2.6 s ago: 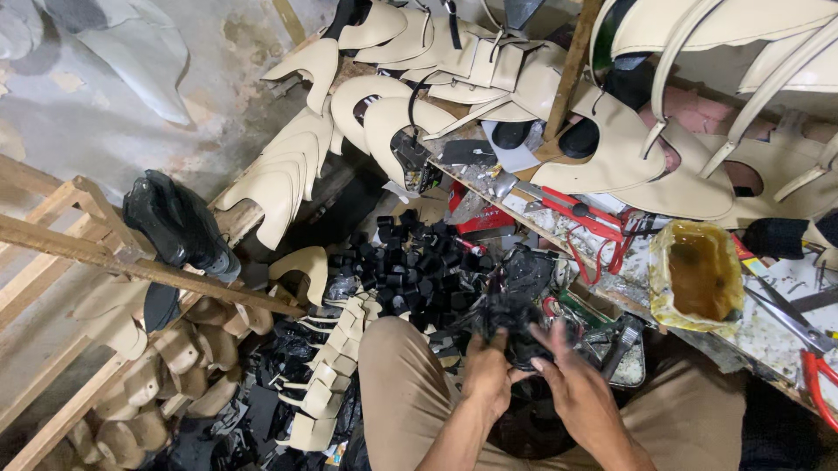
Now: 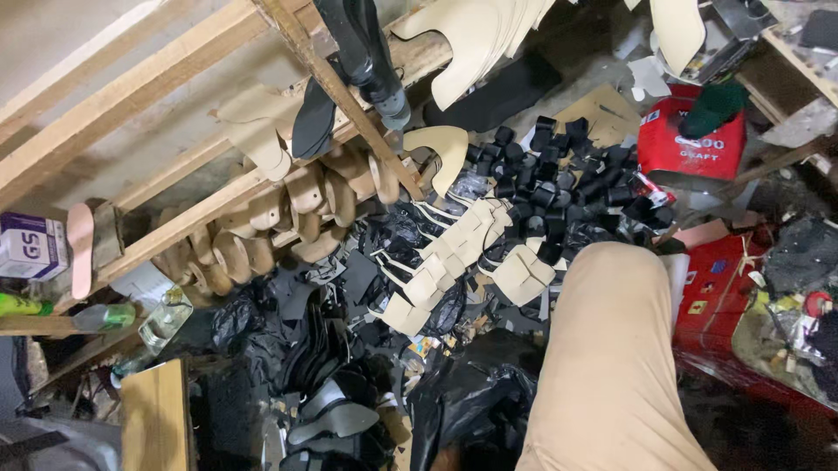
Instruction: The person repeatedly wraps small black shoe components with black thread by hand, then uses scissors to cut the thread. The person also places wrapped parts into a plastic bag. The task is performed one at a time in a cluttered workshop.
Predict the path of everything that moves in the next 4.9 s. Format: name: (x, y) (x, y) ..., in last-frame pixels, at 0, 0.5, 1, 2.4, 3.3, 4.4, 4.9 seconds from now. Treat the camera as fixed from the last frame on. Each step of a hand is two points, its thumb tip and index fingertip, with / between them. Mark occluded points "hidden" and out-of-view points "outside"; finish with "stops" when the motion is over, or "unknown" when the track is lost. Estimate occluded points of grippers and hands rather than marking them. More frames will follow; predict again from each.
clear plastic bag of black heel tips: hidden (494, 400) (618, 415) (552, 438) outside outside outside
left hand: (489, 422)/(481, 416) (441, 389)/(454, 357) (551, 390)/(584, 365) (508, 394)/(522, 401) outside outside outside

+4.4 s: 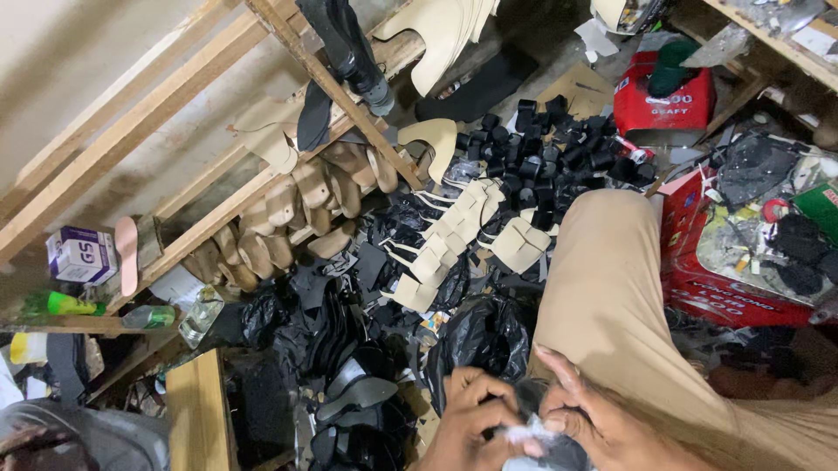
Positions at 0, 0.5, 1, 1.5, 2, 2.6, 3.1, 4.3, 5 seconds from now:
clear plastic bag of black heel tips: (545, 442) (533, 437) (555, 395) (568, 424) (588, 411) (596, 390) (580, 405) (693, 350) (482, 345)
flat black heel tip: hidden hidden hidden hidden hidden hidden (776, 309) outside hidden
left hand: (534, 445)/(519, 433) (542, 454)/(522, 460) (525, 431)/(524, 431) (548, 468)/(555, 467) outside/(601, 452) (588, 386)/(577, 361) (587, 387)/(577, 359) (652, 297)/(673, 298) (461, 310)/(474, 299)
right hand: (558, 422)/(540, 351) (554, 444)/(531, 383) (584, 429)/(552, 390) outside/(571, 422) (637, 465)/(603, 404) (628, 396)/(607, 315) (812, 309)/outside (713, 358)/(751, 282) outside

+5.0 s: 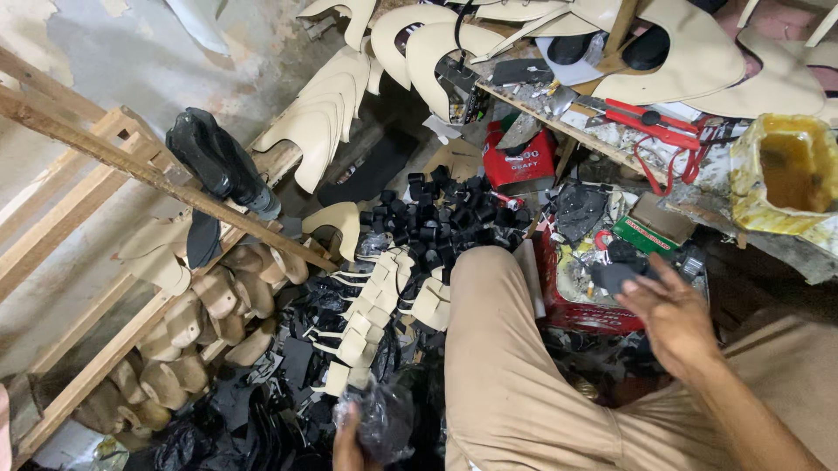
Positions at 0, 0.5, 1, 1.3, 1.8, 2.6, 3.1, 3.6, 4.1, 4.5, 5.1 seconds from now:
clear plastic bag of black heel tips: (380, 420) (412, 399) hidden hidden hidden hidden hidden hidden hidden hidden hidden
small black heel block: hidden hidden hidden hidden (707, 258) (603, 323) (670, 294) (668, 305) (631, 283) (603, 296) (602, 268)
left hand: (350, 389)/(368, 374) (409, 362)/(395, 354) (685, 302)/(690, 288) (700, 249)/(698, 233) (733, 245)/(727, 222) (606, 301)/(594, 292) (660, 291)/(661, 256) (658, 302)/(653, 267) (622, 278)/(612, 255) (592, 272)/(593, 273) (588, 238)/(596, 246)
right hand: (627, 282)/(650, 250) (658, 283)/(678, 246) (684, 321)/(714, 253) outside outside (817, 179)/(833, 170) (725, 342)/(704, 302) (733, 335)/(705, 296) (685, 346)/(666, 302) (647, 282)/(623, 235) (645, 296)/(618, 247)

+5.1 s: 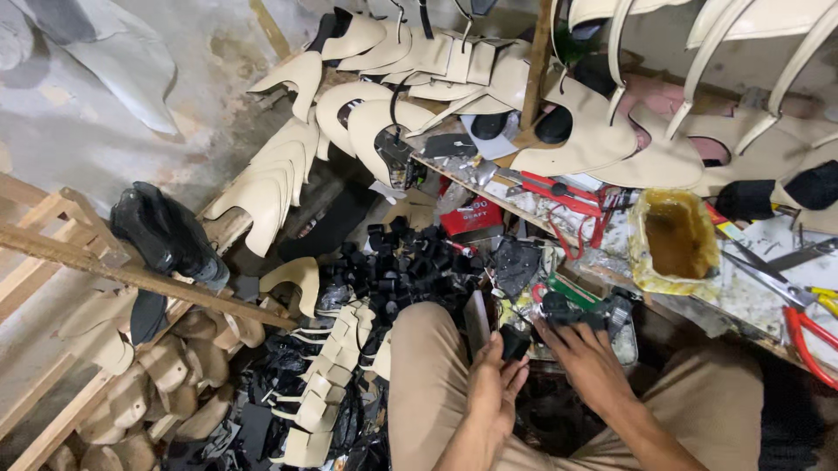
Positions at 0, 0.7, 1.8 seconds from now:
small black heel block: (513, 343) (554, 347) (561, 370)
left hand: (497, 316)/(510, 319) (526, 327)/(562, 331) (566, 395)/(560, 342)
right hand: (565, 358)/(536, 313) (592, 372)/(605, 324) (590, 401)/(636, 321)

